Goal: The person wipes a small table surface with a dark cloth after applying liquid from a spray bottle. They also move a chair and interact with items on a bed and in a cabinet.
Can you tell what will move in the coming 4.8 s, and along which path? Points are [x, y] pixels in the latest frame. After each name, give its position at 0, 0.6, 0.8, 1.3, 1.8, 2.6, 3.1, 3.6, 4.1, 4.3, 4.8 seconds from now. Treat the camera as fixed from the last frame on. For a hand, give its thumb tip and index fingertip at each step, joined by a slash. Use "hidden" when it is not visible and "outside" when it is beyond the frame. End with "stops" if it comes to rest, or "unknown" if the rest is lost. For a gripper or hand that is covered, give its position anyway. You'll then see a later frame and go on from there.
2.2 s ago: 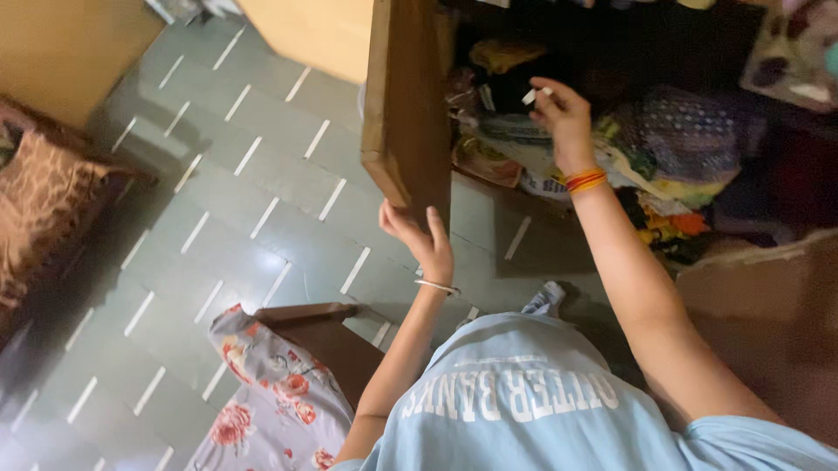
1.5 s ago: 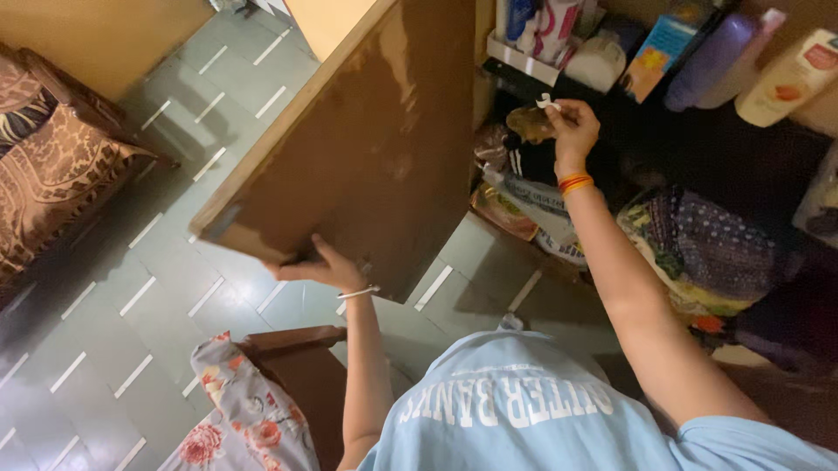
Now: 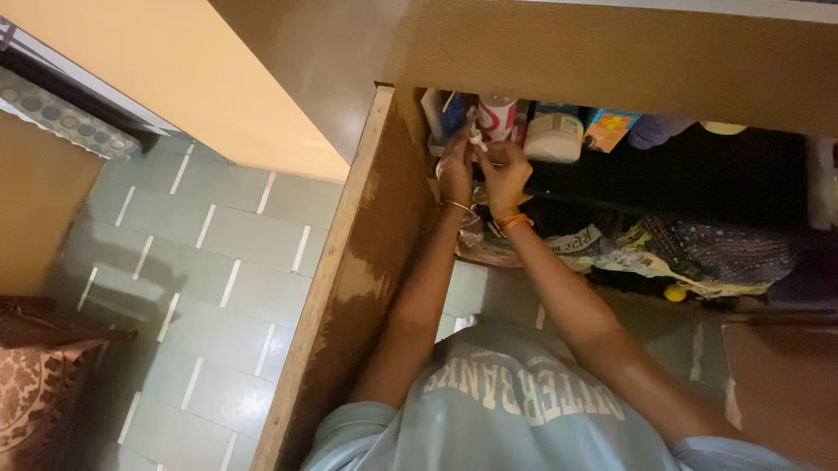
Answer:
left hand: [464, 149]/[466, 126] [468, 143]/[470, 120] [467, 144]/[468, 123] [466, 142]/[467, 122] [466, 143]/[470, 120] [465, 142]/[469, 121] [465, 143]/[467, 122] [466, 148]/[466, 123] [468, 155]/[458, 138] [478, 174]/[467, 158] [452, 322]/[438, 311]
right hand: [480, 148]/[490, 148] [477, 149]/[489, 142] [491, 152]/[498, 140] [493, 151]/[500, 144] [477, 139]/[487, 134] [481, 141]/[489, 137] [477, 139]/[486, 137] [476, 137]/[484, 128] [488, 152]/[497, 145] [492, 169]/[503, 165] [450, 322]/[451, 312]

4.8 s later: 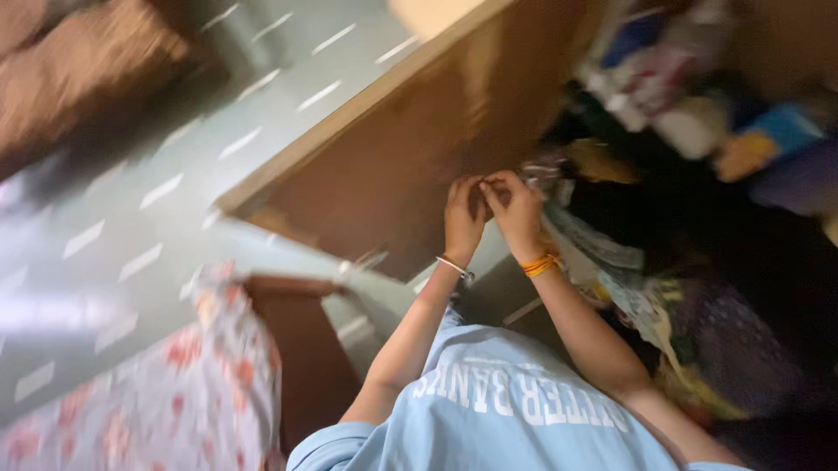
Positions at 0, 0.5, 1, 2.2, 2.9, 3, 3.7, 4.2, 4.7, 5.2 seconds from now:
brown wooden cabinet door: [412, 137] [454, 158] [465, 184] [639, 153] [651, 144] [652, 141] [659, 165] stops
left hand: [480, 196]/[479, 177] [302, 257]/[291, 246] [402, 264]/[407, 240] [708, 279]/[698, 279] [719, 277]/[710, 275] [715, 275]/[706, 273] outside outside outside outside
right hand: [484, 183]/[490, 178] [332, 274]/[335, 272] [520, 361]/[521, 353] [787, 282]/[820, 299] [796, 273]/[822, 294] [787, 283]/[820, 303] outside outside outside [707, 391]/[681, 388]

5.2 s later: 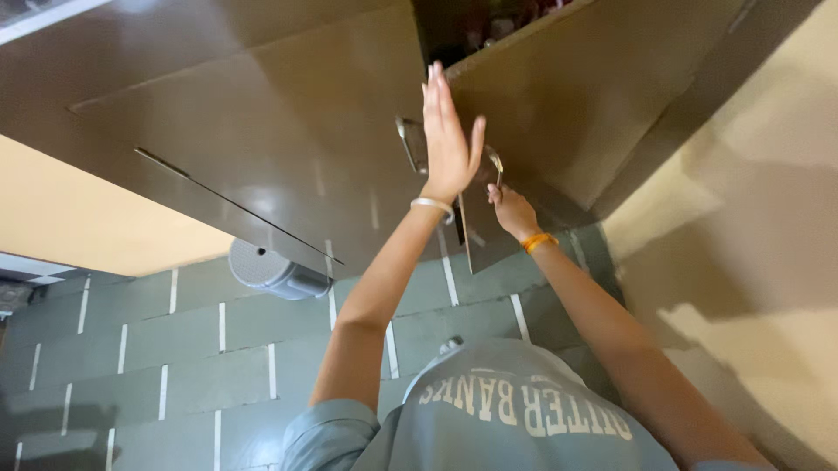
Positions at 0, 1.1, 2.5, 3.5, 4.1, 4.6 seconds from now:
brown wooden cabinet door: [576, 111] [569, 84] [567, 109] stops
left hand: [479, 117]/[437, 77] [467, 35]/[442, 6] outside outside outside [254, 203]/[196, 181]
right hand: [493, 185]/[494, 200] [461, 144]/[474, 153] outside outside outside [198, 151]/[151, 107]

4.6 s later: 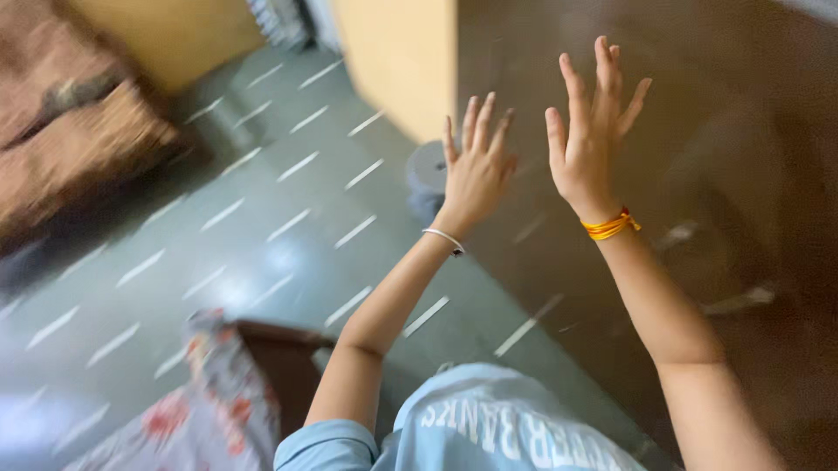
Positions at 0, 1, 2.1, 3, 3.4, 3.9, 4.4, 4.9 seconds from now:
brown floral sofa seat cover: [79, 157] [79, 157] [79, 157] [79, 157] [79, 157] [45, 151] [64, 162] [54, 161]
left hand: [514, 160]/[508, 112] [247, 252]/[221, 259] [64, 142]/[43, 140] [39, 110]/[27, 110] [97, 140]/[80, 143] [159, 125]/[152, 124] [179, 120]/[175, 125] [174, 120]/[176, 121]
right hand: [547, 108]/[565, 57] [215, 227]/[195, 226] [51, 124]/[42, 117] [53, 100]/[53, 90] [107, 122]/[108, 115] [144, 107]/[156, 100] [169, 107]/[174, 110] [168, 107]/[174, 108]

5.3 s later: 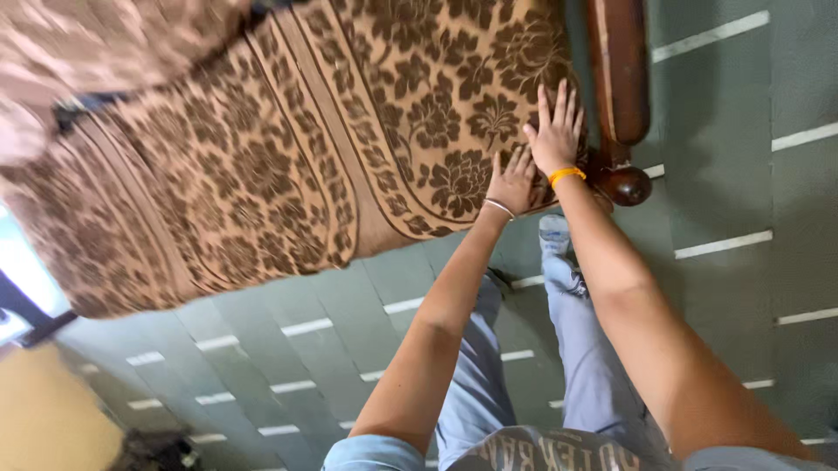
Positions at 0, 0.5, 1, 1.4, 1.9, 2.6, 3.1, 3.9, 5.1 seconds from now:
brown floral sofa seat cover: [281, 177] [304, 135] [313, 126] [337, 157] [344, 173] [318, 130] [285, 169] stops
left hand: [536, 186]/[534, 151] [549, 70]/[554, 42] [561, 41]/[568, 25] outside unknown
right hand: [527, 125]/[547, 86] [552, 110]/[558, 125] [579, 112]/[581, 126] [566, 82]/[570, 93] [574, 58]/[578, 74] [560, 107]/[576, 93] [507, 145]/[544, 127] [305, 160]/[294, 150] [226, 242]/[230, 239]

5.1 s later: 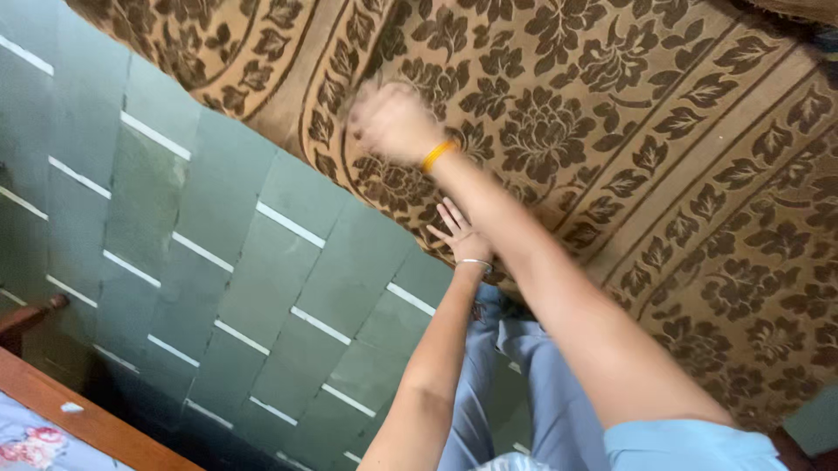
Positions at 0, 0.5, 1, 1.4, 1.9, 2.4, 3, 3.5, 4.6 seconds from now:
brown floral sofa seat cover: [537, 111] [537, 111] [537, 111] [537, 111] [537, 111] [537, 111] [537, 111] [537, 111] [491, 78]
left hand: [506, 233]/[470, 196] [487, 229]/[459, 204] [434, 245]/[420, 221] [508, 254]/[520, 222] [461, 359]/[464, 317] [399, 376]/[369, 345] [144, 275]/[100, 224] [178, 59]/outside outside
right hand: [383, 127]/[383, 124] [687, 112]/[718, 97] [713, 181]/[710, 164] [457, 367]/[456, 351] [525, 372]/[508, 341] [456, 439]/[442, 396] [169, 259]/[182, 201] [195, 73]/[220, 28] outside

